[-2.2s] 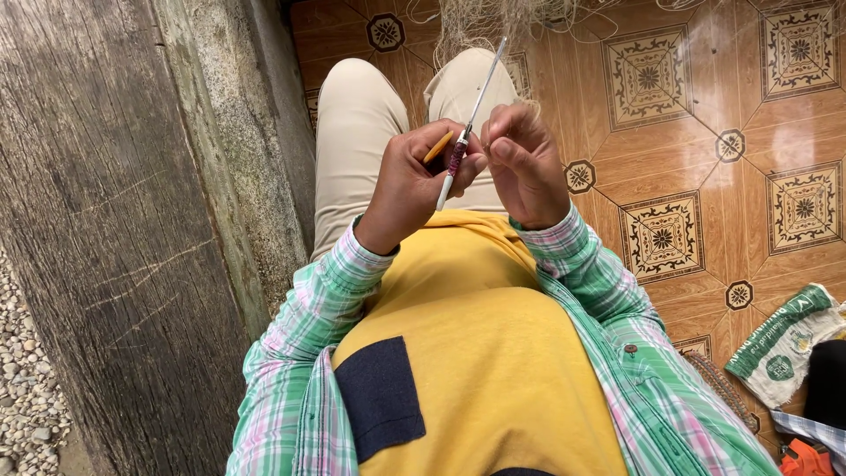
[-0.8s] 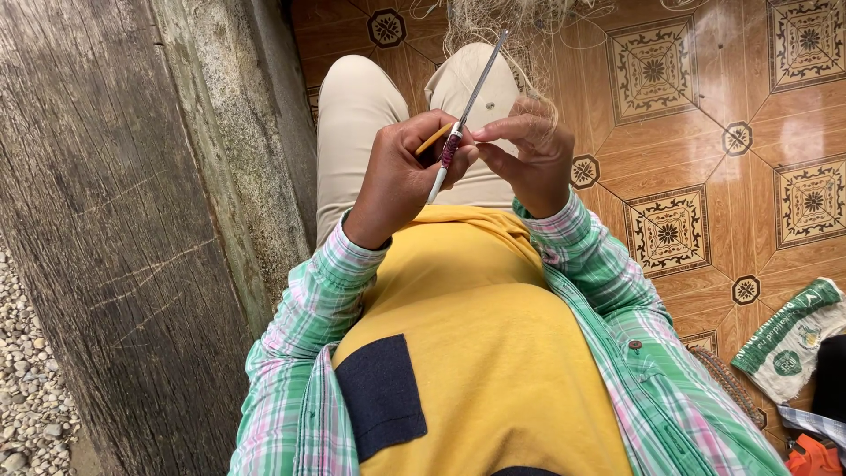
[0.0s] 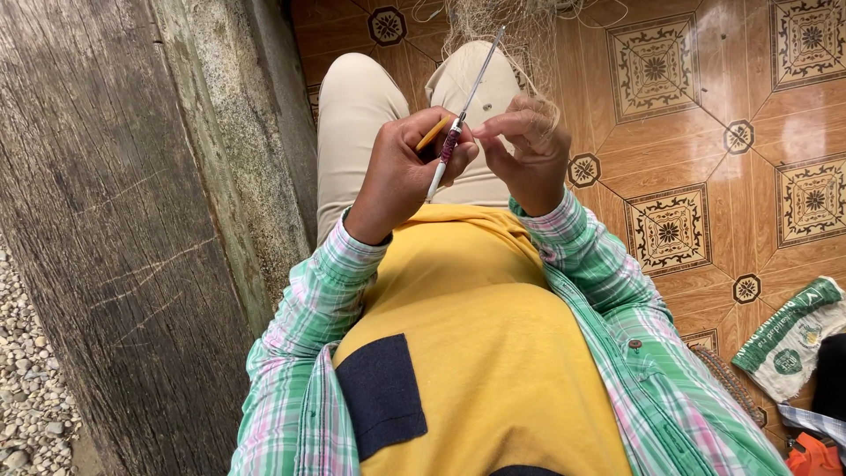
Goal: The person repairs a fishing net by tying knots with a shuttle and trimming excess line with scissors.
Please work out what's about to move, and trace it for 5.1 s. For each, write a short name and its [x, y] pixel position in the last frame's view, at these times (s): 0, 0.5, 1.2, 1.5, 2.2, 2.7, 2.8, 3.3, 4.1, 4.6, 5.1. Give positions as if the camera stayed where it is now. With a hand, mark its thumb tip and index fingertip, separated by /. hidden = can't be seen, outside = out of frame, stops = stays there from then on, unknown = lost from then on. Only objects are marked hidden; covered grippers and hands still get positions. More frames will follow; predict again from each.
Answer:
scissors with maroon-wrapped handles: [456, 127] [454, 127] [457, 129] [468, 133] [481, 143] [477, 143] [475, 143] [468, 144] [453, 143] [477, 211] [465, 222]
orange netting shuttle: [432, 134] [432, 133] [435, 136] [462, 154] [468, 161] [465, 161] [464, 161] [462, 165] [439, 164] [453, 206] hidden
pale fishing net with line: [509, 26] [503, 26] [492, 24] [519, 6] outside outside outside [533, 1] [525, 8] [453, 42] [453, 42]
left hand: [475, 147]/[470, 142] [474, 145]/[470, 139] [483, 143]/[469, 152] [480, 153]/[469, 135] [466, 167]/[466, 137] [457, 165]/[456, 141] [452, 167]/[452, 144] [439, 166]/[447, 148] [439, 161]/[448, 139] [443, 221]/[451, 201] [450, 241]/[451, 213]
right hand: [475, 131]/[477, 129] [468, 147]/[473, 132] [483, 151]/[484, 148] [527, 126]/[524, 121] [534, 119]/[534, 118] [535, 114]/[533, 111] [530, 117]/[531, 111] [526, 123]/[528, 116] [531, 113]/[534, 113] [468, 208]/[466, 185] [462, 202]/[460, 183]

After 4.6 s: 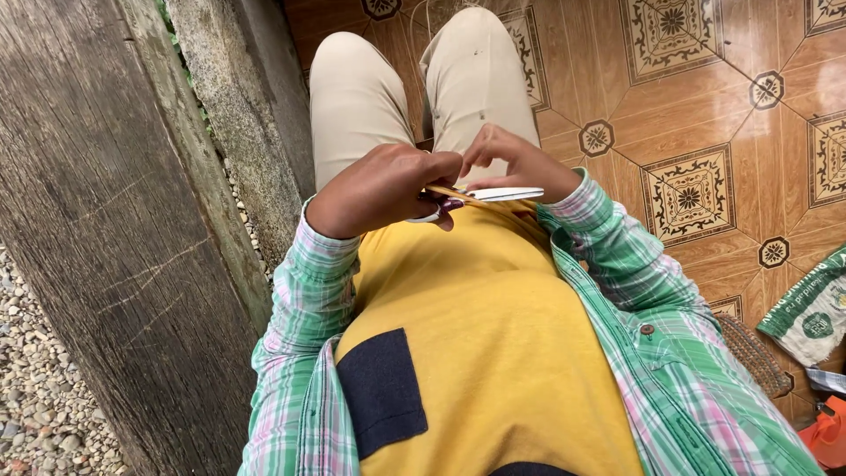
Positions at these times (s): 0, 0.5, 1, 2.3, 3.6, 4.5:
scissors with maroon-wrapped handles: [473, 197] [466, 206] [470, 169] hidden [443, 180] [443, 180]
orange netting shuttle: [447, 193] hidden hidden hidden [449, 120] [420, 71]
pale fishing net with line: [443, 8] [443, 8] [443, 8] [443, 8] outside outside
left hand: [437, 210]/[444, 189] [452, 226]/[451, 197] [448, 164]/[446, 169] [461, 180]/[458, 174] [466, 132]/[464, 141] [443, 82]/[442, 87]
right hand: [467, 193]/[463, 168] [462, 185]/[458, 165] [460, 108]/[470, 104] [456, 153]/[471, 155] [529, 111]/[509, 131] [518, 115]/[492, 152]

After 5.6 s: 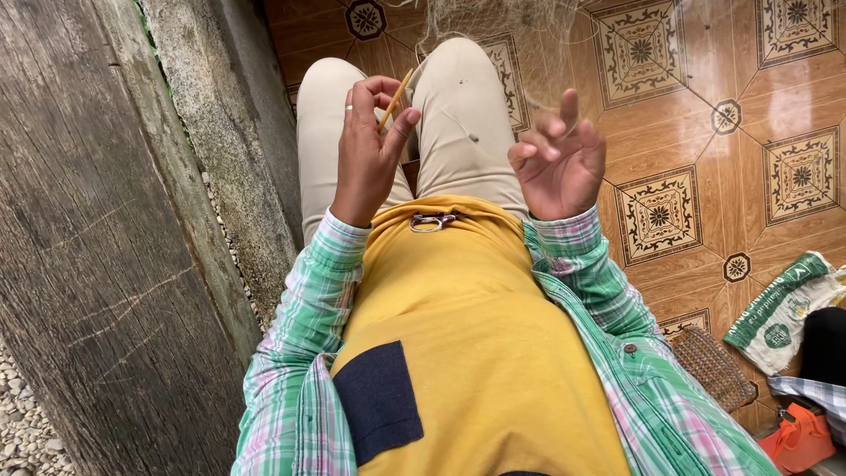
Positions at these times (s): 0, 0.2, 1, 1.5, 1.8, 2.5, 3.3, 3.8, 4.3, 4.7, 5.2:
orange netting shuttle: [394, 100] [399, 128] [404, 221] [456, 193] [437, 178] [446, 177] [501, 229] [507, 220] [474, 169] [450, 154] [438, 148]
pale fishing net with line: [518, 24] [522, 33] [530, 43] [530, 45] [534, 53] [515, 57] [517, 73] [528, 76] [525, 75] stops
left hand: [415, 109]/[398, 91] [421, 121]/[405, 90] [452, 215]/[451, 233] [461, 204]/[457, 172] [460, 179]/[434, 194] [470, 170]/[468, 180] [495, 227]/[508, 221] [508, 227]/[520, 203] [509, 189]/[510, 166] [479, 160]/[476, 164] [472, 152]/[470, 158]
right hand: [584, 124]/[570, 93] [603, 121]/[591, 88] [603, 121]/[584, 95] [596, 125]/[579, 102] [587, 133]/[572, 110] [555, 141]/[541, 129] [556, 176]/[526, 164] [562, 165]/[555, 159] [533, 175]/[523, 171] [541, 162]/[523, 154] [528, 157]/[505, 143]

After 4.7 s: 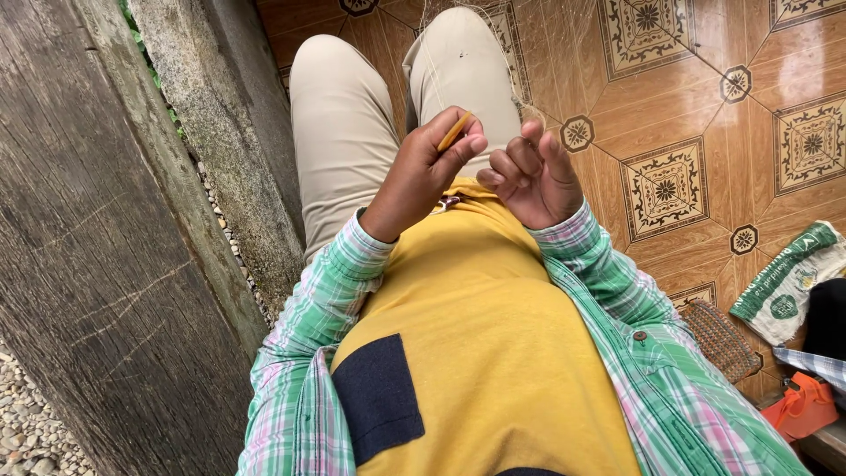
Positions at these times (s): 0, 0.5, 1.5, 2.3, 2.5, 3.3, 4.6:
orange netting shuttle: [452, 132] [439, 126] [410, 112] [415, 112] [440, 127] [526, 211] [531, 216]
left hand: [483, 137]/[480, 142] [475, 129]/[473, 135] [451, 114]/[450, 114] [454, 113]/[449, 110] [465, 128]/[454, 110] [514, 211]/[511, 207] [517, 206]/[524, 196]
right hand: [548, 137]/[529, 129] [534, 132]/[510, 118] [547, 140]/[524, 110] [529, 143]/[518, 139] [539, 141]/[527, 136] [552, 141]/[532, 126] [543, 157]/[527, 130]

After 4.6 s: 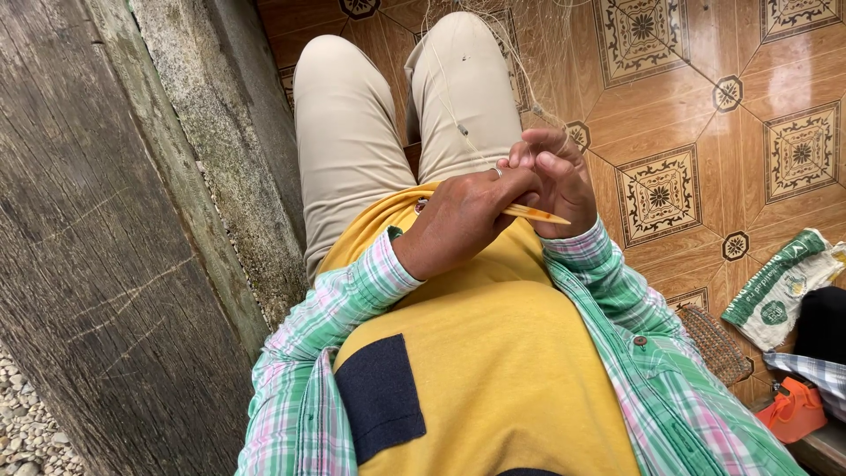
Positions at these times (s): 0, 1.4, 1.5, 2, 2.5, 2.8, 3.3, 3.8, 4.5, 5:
orange netting shuttle: [533, 214] [535, 218] [535, 219] [489, 159] [483, 151] [466, 138] [464, 141] [455, 134] stops
left hand: [519, 205]/[527, 194] [510, 200]/[514, 193] [512, 201]/[516, 191] [514, 158]/[528, 144] [521, 168]/[529, 158] [507, 149]/[512, 146] [508, 150]/[514, 146] [499, 156]/[497, 155] [497, 143]/[497, 143] [491, 133]/[502, 131]
right hand: [544, 158]/[528, 131] [529, 164]/[520, 165] [532, 163]/[525, 165] [550, 170]/[543, 172] [532, 182]/[530, 181] [538, 179]/[532, 179] [525, 173]/[527, 173] [526, 169]/[521, 166] [535, 160]/[518, 137] [563, 134]/[555, 130]

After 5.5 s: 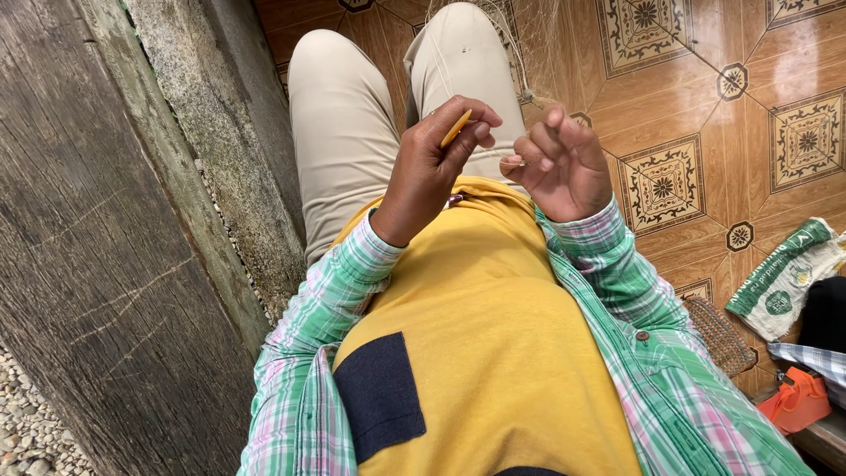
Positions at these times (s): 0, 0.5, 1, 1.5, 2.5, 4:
orange netting shuttle: [455, 128] [450, 127] [460, 133] [472, 142] stops
left hand: [489, 122]/[498, 118] [481, 118]/[489, 110] [487, 126]/[498, 114] [512, 161]/[510, 118] [505, 171]/[510, 123] [495, 166]/[504, 112]
right hand: [568, 124]/[556, 120] [570, 126]/[559, 121] [540, 137]/[528, 113] [528, 151]/[509, 135] [517, 157]/[519, 147] [516, 147]/[508, 139]

